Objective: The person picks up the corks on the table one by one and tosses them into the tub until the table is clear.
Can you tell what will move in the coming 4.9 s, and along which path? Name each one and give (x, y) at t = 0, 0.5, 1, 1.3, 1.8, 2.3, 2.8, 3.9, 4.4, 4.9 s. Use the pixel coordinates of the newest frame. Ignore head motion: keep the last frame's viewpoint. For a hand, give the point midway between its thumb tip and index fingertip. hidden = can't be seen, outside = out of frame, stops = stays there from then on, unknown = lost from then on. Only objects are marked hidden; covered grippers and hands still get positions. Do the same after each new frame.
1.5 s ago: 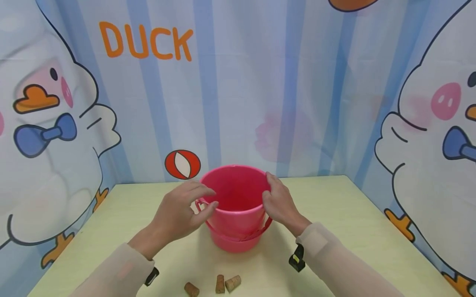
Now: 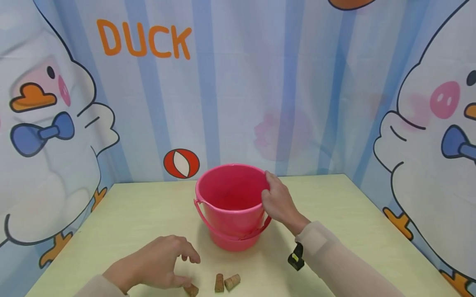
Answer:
brown cork: (191, 290) (191, 290) (190, 290) (193, 284) (201, 270) (206, 257) (210, 241) (222, 200) (225, 195) hidden
left hand: (199, 263) (200, 277) (199, 285) (202, 279) (207, 266) (212, 253) (216, 239) (228, 199) (229, 195) (229, 193)

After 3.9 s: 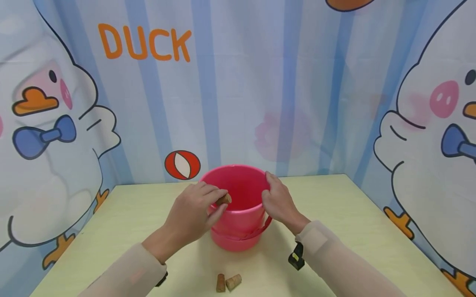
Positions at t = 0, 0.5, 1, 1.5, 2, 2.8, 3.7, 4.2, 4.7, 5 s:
brown cork: (221, 283) (221, 283) (221, 283) (221, 283) (221, 283) (221, 283) (221, 283) (221, 282) (219, 277) (221, 272)
left hand: (228, 199) (230, 196) (230, 193) (228, 199) (225, 215) (227, 250) (223, 278) (223, 278) (222, 273) (224, 267)

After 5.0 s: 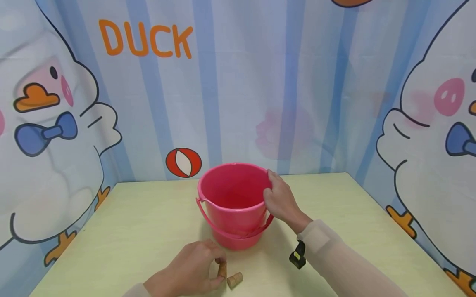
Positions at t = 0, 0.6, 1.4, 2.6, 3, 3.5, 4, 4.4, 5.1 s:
brown cork: (222, 270) (229, 252) (232, 219) (232, 191) hidden hidden hidden hidden hidden
left hand: (225, 265) (233, 249) (234, 217) (233, 193) (232, 189) (233, 194) (232, 203) (236, 212) (243, 231)

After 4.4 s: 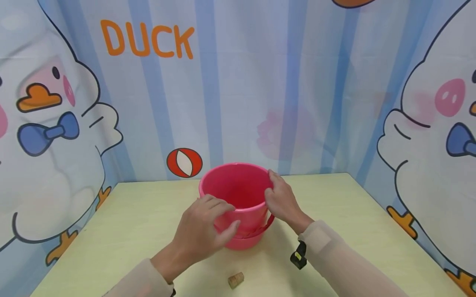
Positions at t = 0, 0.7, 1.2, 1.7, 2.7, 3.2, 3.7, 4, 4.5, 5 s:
light tan cork: (236, 280) (236, 280) (236, 280) (236, 279) (236, 278) (237, 266) (240, 253) (240, 243) (242, 229) (241, 210)
left hand: (237, 212) (244, 231) (246, 244) (240, 264) (238, 274) (240, 263) (243, 250) (244, 240) (245, 226) (243, 210)

